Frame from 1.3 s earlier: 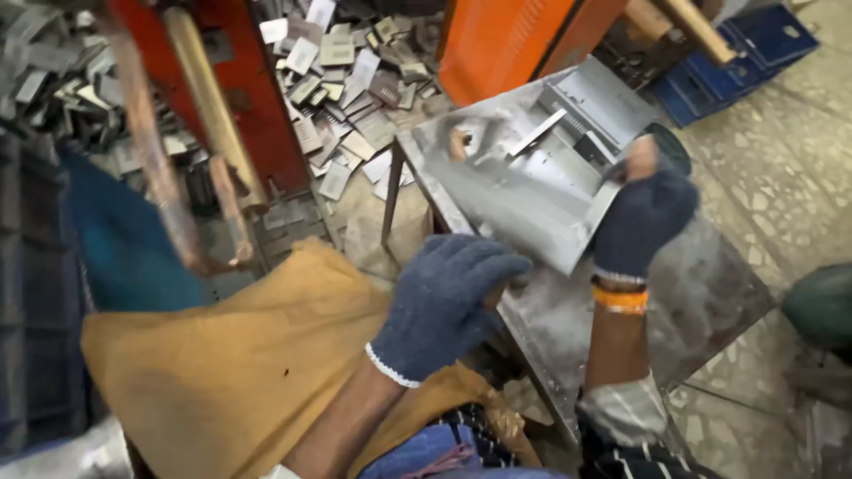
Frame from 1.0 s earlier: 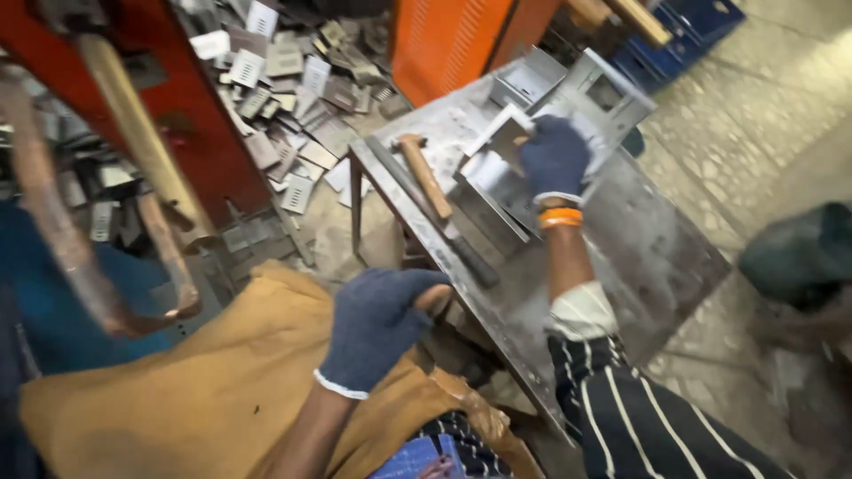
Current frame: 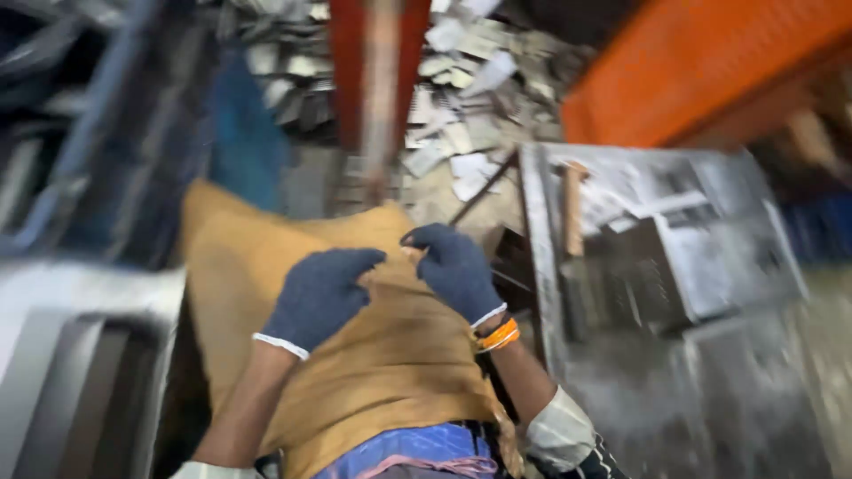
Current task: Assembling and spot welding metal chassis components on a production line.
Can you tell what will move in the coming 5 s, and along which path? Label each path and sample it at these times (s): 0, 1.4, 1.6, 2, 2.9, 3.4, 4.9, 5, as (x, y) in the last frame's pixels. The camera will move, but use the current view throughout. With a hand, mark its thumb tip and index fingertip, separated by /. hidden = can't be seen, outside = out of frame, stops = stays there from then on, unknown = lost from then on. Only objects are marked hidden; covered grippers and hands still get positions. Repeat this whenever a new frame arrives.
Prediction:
gray sheet-metal chassis: (53, 392) (180, 146) (207, 165) (229, 161) (204, 192) (382, 74) (420, 186) (424, 185)
small vented metal side panel: hidden (30, 90) (30, 90) (126, 77) outside (151, 207) (321, 251) (335, 249)
left hand: (362, 293)/(376, 260) outside (24, 109)/(17, 89) (131, 77)/(123, 65) outside (153, 259)/(161, 227) (291, 220)/(338, 227) (302, 220)/(342, 232)
right hand: (410, 252)/(410, 244) (220, 213)/(255, 176) (242, 223)/(276, 200) (258, 218)/(290, 207) (244, 254)/(282, 234) (419, 224)/(422, 205) (418, 248)/(439, 211) (417, 252)/(439, 216)

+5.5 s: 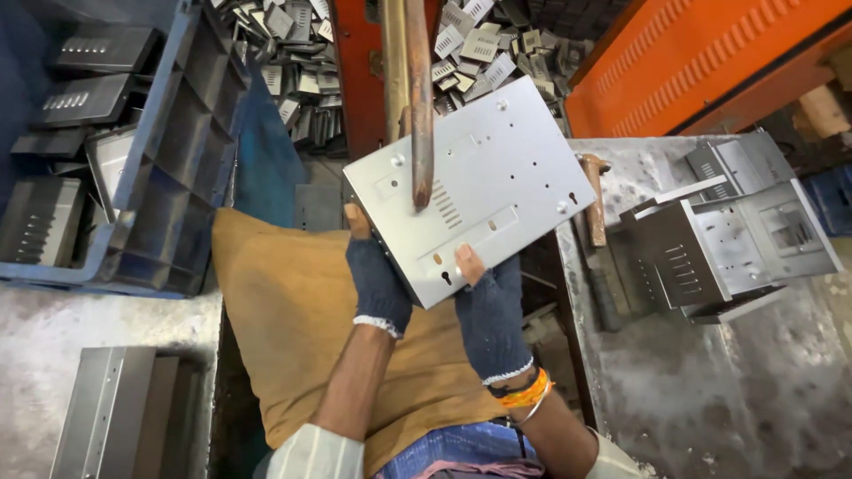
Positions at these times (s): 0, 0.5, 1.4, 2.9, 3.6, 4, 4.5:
gray sheet-metal chassis: (469, 189) (461, 127) (457, 109) (465, 121) (460, 105) (453, 102) (437, 109)
small vented metal side panel: (379, 239) (365, 176) (360, 159) (452, 229) (460, 219) (472, 215) (454, 217)
left hand: (349, 210)/(386, 194) (406, 218)/(346, 153) (399, 207)/(349, 143) (381, 206)/(391, 179) (395, 219)/(393, 170) (430, 218)/(385, 157) (396, 224)/(366, 168)
right hand: (463, 252)/(480, 217) (458, 188)/(461, 160) (447, 171)/(462, 137) (504, 147)/(490, 125) (508, 132)/(493, 103) (501, 119)/(486, 96) (488, 124)/(473, 104)

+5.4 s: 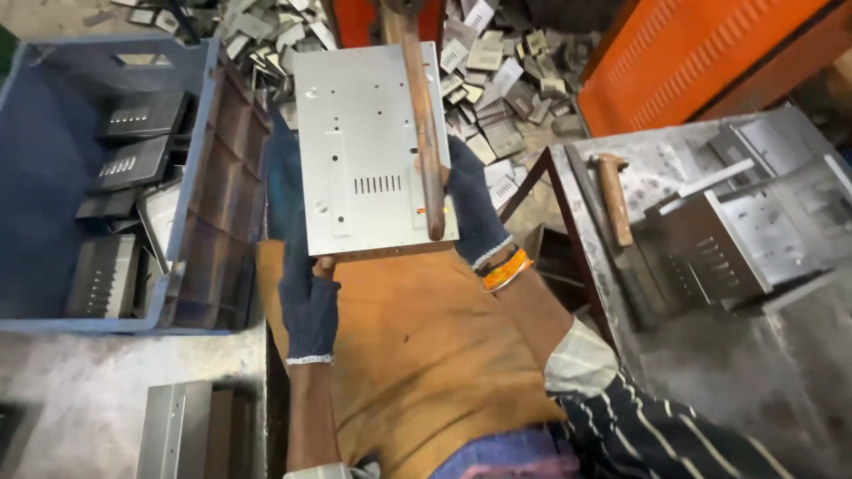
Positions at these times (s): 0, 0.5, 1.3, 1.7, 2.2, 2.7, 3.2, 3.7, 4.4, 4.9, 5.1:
gray sheet-metal chassis: (373, 149) (436, 193) (486, 171) (477, 174) (481, 177) (479, 170) (442, 302) (341, 244) (321, 188) (311, 184) (323, 187)
small vented metal side panel: (383, 251) (397, 252) (391, 217) (391, 216) (389, 210) (388, 204) (397, 331) (450, 248) (439, 209) stops
left hand: (332, 251)/(314, 222) (416, 236)/(365, 231) (422, 240)/(380, 165) (423, 248)/(385, 164) (420, 246)/(388, 169) (413, 220)/(384, 149) (302, 320)/(330, 285) (408, 210)/(383, 237) (413, 203)/(377, 214) (410, 201)/(384, 204) (406, 185)/(387, 190)
right hand: (431, 162)/(428, 142) (487, 211)/(494, 190) (443, 177)/(475, 198) (446, 186)/(480, 206) (447, 196)/(474, 208) (445, 176)/(467, 187) (464, 275)/(490, 304) (466, 239)/(472, 204) (434, 251)/(450, 181) (452, 221)/(442, 164) (484, 182)/(444, 162)

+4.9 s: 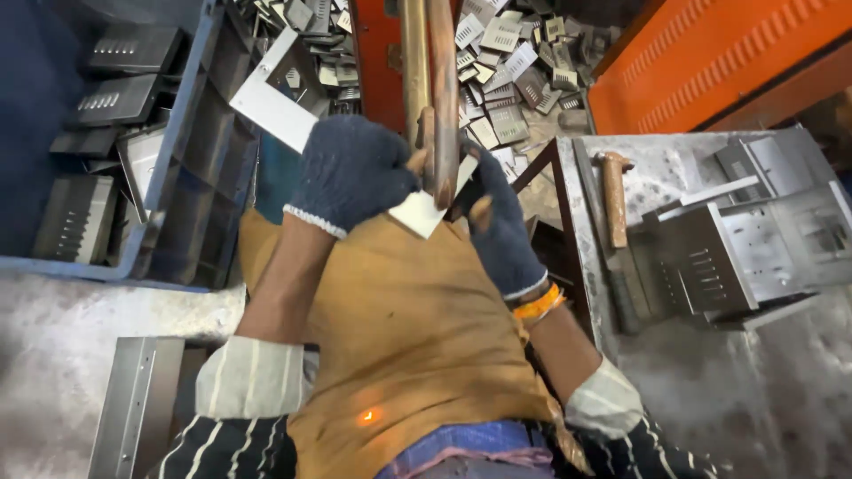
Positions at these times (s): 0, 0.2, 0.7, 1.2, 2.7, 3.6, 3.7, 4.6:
gray sheet-metal chassis: (326, 140) (338, 145) (346, 156) (427, 290) outside (706, 253) stops
small vented metal side panel: (459, 180) (457, 182) (454, 198) (483, 263) (703, 274) (704, 256) stops
gray sheet-metal chassis: (140, 406) (140, 406) (140, 406) (140, 406) hidden (125, 437) (126, 445) (289, 191)
left hand: (422, 176)/(394, 175) (419, 158)/(398, 161) (426, 171)/(393, 175) (459, 275)/(433, 279) (626, 296)/(651, 284) (184, 408)/(135, 405) (164, 431)/(112, 423) (122, 167)/(115, 160)
right hand: (465, 203)/(461, 141) (504, 167)/(463, 139) (487, 193)/(470, 146) (513, 294)/(502, 215) (795, 257)/(801, 266) (304, 338)/(303, 331) (299, 357)/(298, 347) (337, 247)/(367, 213)

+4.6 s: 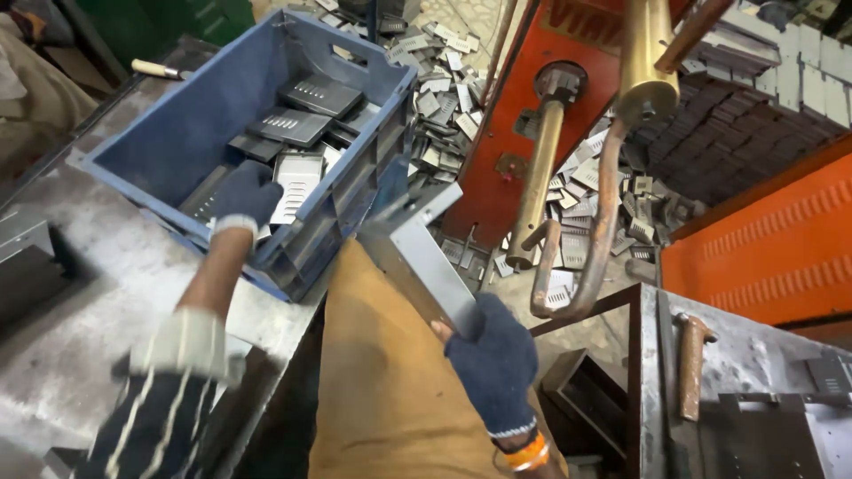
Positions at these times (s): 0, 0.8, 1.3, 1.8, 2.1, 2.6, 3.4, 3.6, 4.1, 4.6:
gray sheet-metal chassis: (419, 259) (427, 262) (783, 327) (671, 330) (644, 326) (634, 333) (628, 338) (652, 332) (666, 287) (659, 265)
small vented metal side panel: (296, 186) (262, 135) (338, 288) (436, 304) (464, 325) (499, 334) (501, 324) (519, 326) (528, 269) (526, 253)
left hand: (275, 181)/(271, 173) (241, 135)/(236, 119) (356, 295)/(387, 298) (443, 312)/(474, 304) (454, 313)/(492, 330) (485, 315)/(506, 323) (498, 321)/(514, 310) (555, 393)/(509, 297) (570, 336)/(518, 250) (565, 309)/(523, 229)
right hand: (436, 323)/(472, 302) (430, 327)/(459, 332) (812, 413)/(822, 365) (675, 366)/(651, 325) (630, 372)/(622, 339) (607, 379)/(606, 347) (604, 390)/(613, 361) (619, 384)/(621, 352) (623, 325)/(618, 301) (618, 304)/(614, 281)

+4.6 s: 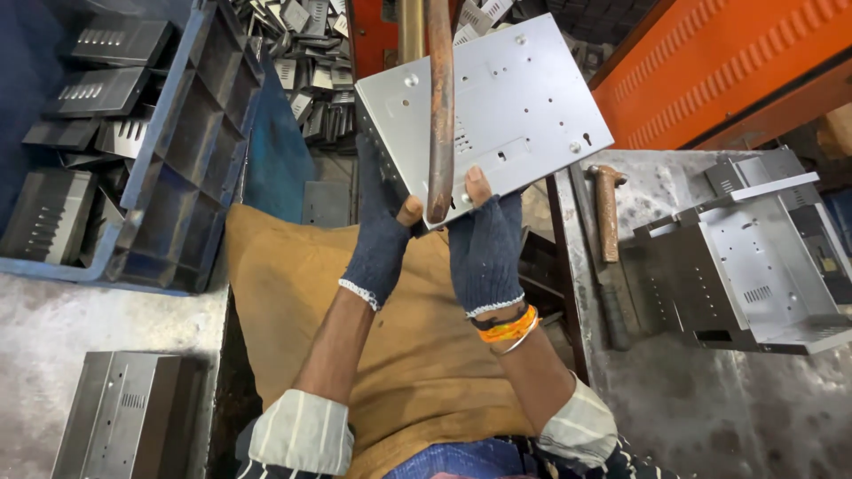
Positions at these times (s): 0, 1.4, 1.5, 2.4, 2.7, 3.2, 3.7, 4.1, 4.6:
gray sheet-metal chassis: (485, 120) (479, 186) (480, 185) (494, 141) (500, 133) (496, 107) (463, 107) (451, 118) (442, 124)
small vented metal side panel: (379, 157) hidden hidden (457, 247) (465, 245) (488, 222) (488, 217) (469, 223) (446, 233)
left hand: (419, 205)/(372, 131) (236, 202)/(275, 171) (241, 198)/(276, 169) (398, 218)/(415, 176) (400, 215)/(417, 177) (432, 218)/(424, 170) (445, 233)/(419, 184) (421, 230)/(391, 174) (380, 237)/(359, 182)
right hand: (478, 178)/(475, 155) (502, 228)/(497, 205) (513, 219)/(496, 187) (535, 170)/(520, 151) (536, 168)/(519, 153) (542, 128)/(523, 126) (515, 118)/(501, 106) (500, 125)/(496, 85) (491, 134)/(476, 115)

